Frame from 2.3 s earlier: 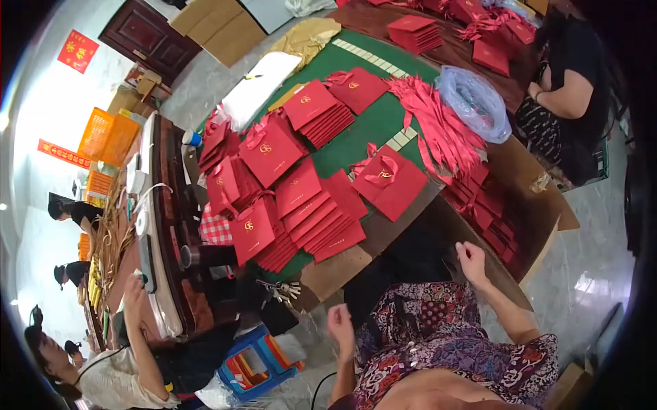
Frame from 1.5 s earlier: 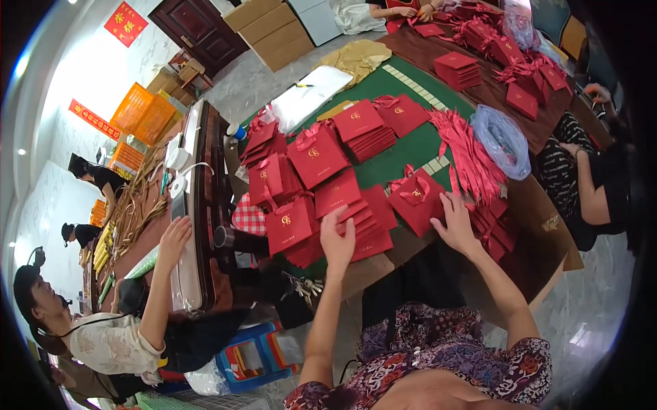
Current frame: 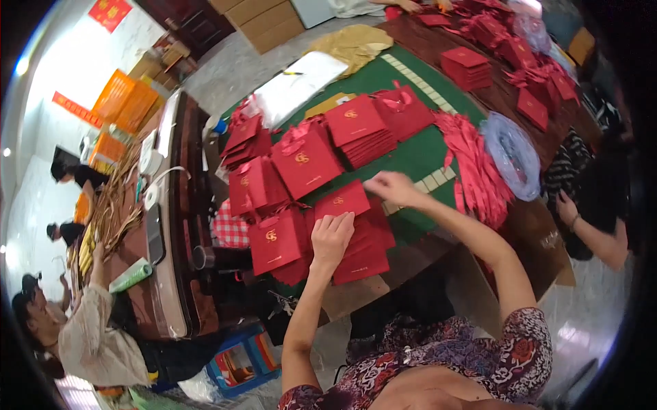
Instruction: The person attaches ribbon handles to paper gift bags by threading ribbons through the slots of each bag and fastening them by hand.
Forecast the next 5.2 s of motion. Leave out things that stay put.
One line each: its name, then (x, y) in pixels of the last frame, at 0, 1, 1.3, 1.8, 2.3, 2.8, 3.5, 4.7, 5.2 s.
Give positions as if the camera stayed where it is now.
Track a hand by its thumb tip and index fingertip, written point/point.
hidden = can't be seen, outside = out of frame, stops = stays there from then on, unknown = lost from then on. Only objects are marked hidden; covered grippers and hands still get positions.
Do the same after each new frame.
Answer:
red gift bag with gold logo: (342, 205) (419, 232) (418, 237) (421, 240) (419, 242) (422, 242) (423, 246) (423, 249) (412, 240)
red satin ribbon: hidden hidden hidden (467, 223) (469, 237) (466, 236) (465, 237) (444, 231) (440, 240)
left hand: (351, 224)/(352, 213) (425, 254)/(426, 237) (413, 222)/(404, 203) (418, 226)/(413, 210) (418, 226)/(418, 211) (421, 217)/(418, 212) (418, 225)/(417, 216) (426, 227)/(419, 221) (408, 211)/(402, 206)
right hand: (366, 185)/(374, 187) (456, 192)/(462, 189) (451, 186)/(458, 184) (438, 213)/(438, 209) (431, 221)/(436, 218) (430, 219)/(437, 218) (426, 223)/(432, 219) (424, 199)/(425, 205) (457, 265)/(462, 264)

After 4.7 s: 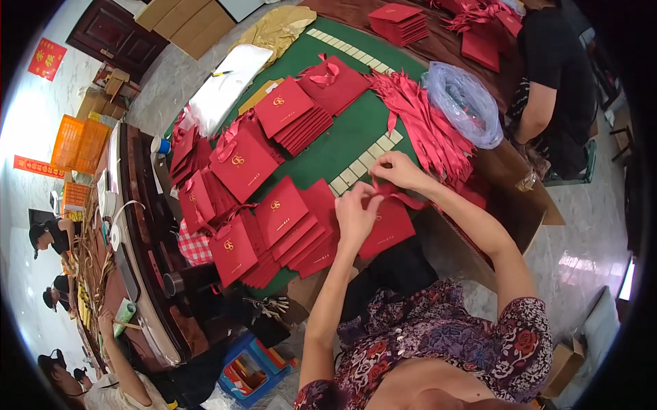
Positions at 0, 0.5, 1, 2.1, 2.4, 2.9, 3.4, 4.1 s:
red gift bag with gold logo: (383, 222) (369, 215) (363, 209) (371, 212) (372, 213) (377, 224) (390, 224) (383, 215)
red satin ribbon: (402, 198) (397, 209) (372, 196) (361, 187) (364, 188) (369, 194) (382, 197) (373, 193)
left hand: (380, 198)/(371, 194) (358, 186)/(350, 182) (372, 235)/(374, 225) (342, 216)/(340, 202) (342, 213)/(341, 205) (344, 212)/(343, 203) (357, 223)/(359, 217) (354, 217)/(357, 208)
right hand: (372, 170)/(376, 175) (423, 232)/(429, 229) (378, 207)/(377, 213) (359, 212)/(358, 205) (362, 213)/(361, 207) (367, 215)/(367, 210) (380, 223)/(379, 217) (373, 217)/(373, 212)

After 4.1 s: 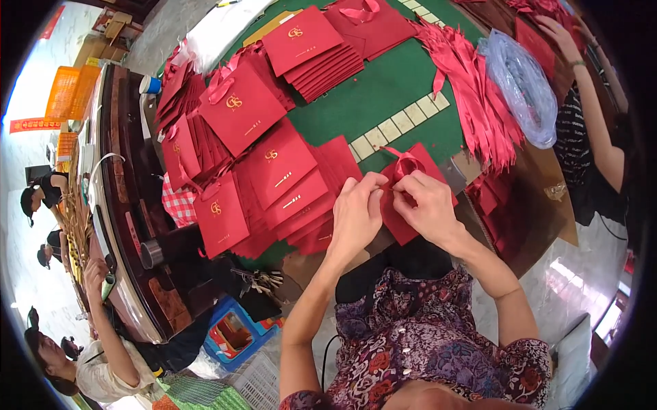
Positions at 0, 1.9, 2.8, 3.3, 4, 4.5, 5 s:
red satin ribbon: (404, 165) (405, 159) (409, 177) (400, 175) (403, 168) (415, 178) (400, 156)
left hand: (377, 190)/(381, 180) (384, 188)/(389, 176) (392, 183)/(392, 173) (389, 180)/(383, 168) (389, 185)/(391, 167) (386, 185)/(398, 168) (389, 184)/(364, 148)
right hand: (399, 194)/(401, 188) (399, 190)/(400, 183) (394, 169)/(397, 172) (384, 162)/(388, 165) (402, 152)/(406, 150) (395, 158)/(386, 160) (394, 120)/(390, 126)

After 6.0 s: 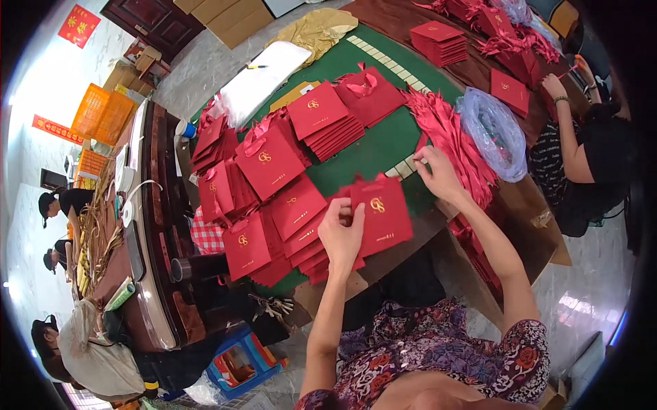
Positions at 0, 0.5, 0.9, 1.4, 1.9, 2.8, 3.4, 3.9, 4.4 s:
red gift bag with gold logo: (378, 214) (402, 212) (409, 218) (397, 225) (403, 232) (404, 232) (400, 232) stops
red satin ribbon: (368, 178) (387, 171) (402, 177) (386, 185) (384, 185) (384, 185) (386, 185) (389, 188) (378, 184)
red satin ribbon: (421, 147) (437, 198) (441, 204) (445, 210) (450, 217) (448, 215) (438, 213) (422, 221) (411, 207)
left hand: (359, 207)/(352, 203) (423, 212)/(418, 193) (399, 221)/(388, 204) (383, 224)/(365, 203) (397, 216)/(391, 201) (393, 212)/(392, 203) (397, 213)/(395, 207) (397, 216)/(399, 211) (385, 210)/(381, 203)
right hand: (419, 164)/(418, 159) (435, 186)/(431, 189) (429, 194)/(430, 197) (416, 188)/(414, 183) (411, 205)/(409, 200) (408, 210)/(410, 205) (404, 202)/(408, 198) (402, 209)/(405, 209) (425, 216)/(429, 209)

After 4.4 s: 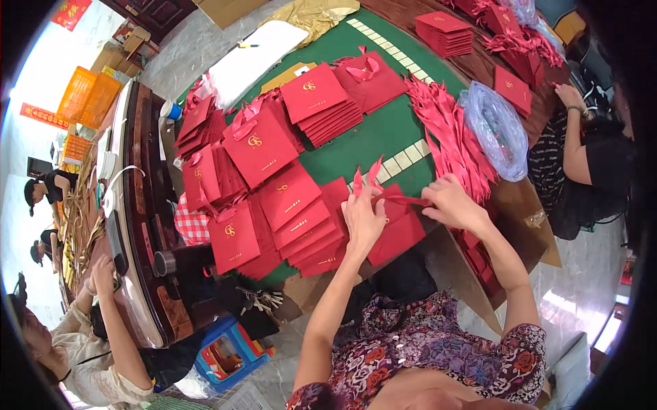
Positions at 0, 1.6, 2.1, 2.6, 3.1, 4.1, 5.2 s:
red gift bag with gold logo: (390, 225) (386, 224) (387, 225) (391, 226) (393, 221) (394, 222) (397, 239)
red satin ribbon: (374, 173) (375, 177) (374, 177) (374, 177) (375, 177) (376, 178) (398, 188)
red satin ribbon: (409, 200) (412, 207) (412, 205) (414, 205) (409, 201) (385, 218) (400, 247)
left hand: (380, 201)/(376, 193) (374, 236)/(371, 224) (357, 215)/(352, 201) (360, 215)/(360, 209) (360, 216)/(362, 210) (370, 217)/(370, 211) (375, 206)/(371, 205)
right hand: (423, 210)/(427, 203) (383, 247)/(375, 234) (381, 219)/(378, 211) (376, 218)/(379, 213) (375, 217)/(381, 215) (386, 207)/(384, 200) (390, 173)/(398, 170)

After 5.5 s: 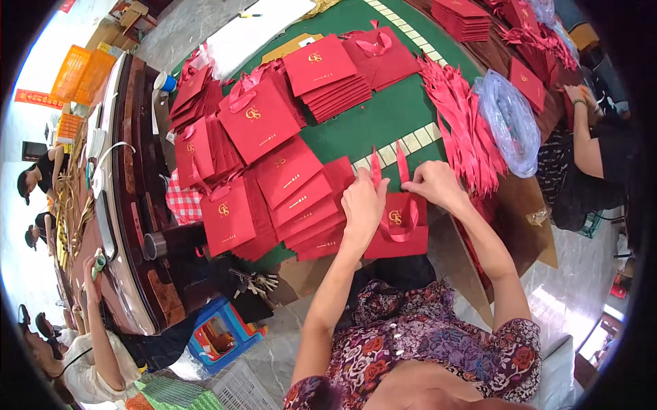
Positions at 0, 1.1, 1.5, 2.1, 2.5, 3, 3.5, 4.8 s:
red gift bag with gold logo: (395, 224) (411, 216) (403, 198) (393, 202) (388, 48) (391, 56) stops
red gift bag with gold logo: (286, 171) (286, 171) (286, 171) (286, 171) (286, 171) (286, 171) (290, 167) (368, 200)
red satin ribbon: (401, 166) (384, 158) (390, 153) (399, 143) (374, 19) (377, 26) stops
red satin ribbon: (400, 235) (409, 225) (401, 205) (382, 149) (380, 23) (383, 33) stops
red satin ribbon: hidden hidden hidden hidden hidden (422, 124) (410, 182) (415, 211)
left hand: (383, 179)/(368, 179) (390, 188)/(388, 181) (403, 214)/(364, 186) (385, 217)/(367, 197) (383, 56)/(367, 47) (394, 82)/(356, 60) (300, 157)/(282, 148) (357, 167)/(361, 161)
right hand: (405, 187)/(420, 186) (393, 174)/(393, 173) (415, 148)/(411, 150) (396, 119)/(394, 118) (439, 112)/(443, 105) (425, 161)/(426, 156) (409, 125)/(419, 122) (386, 170)/(386, 167)

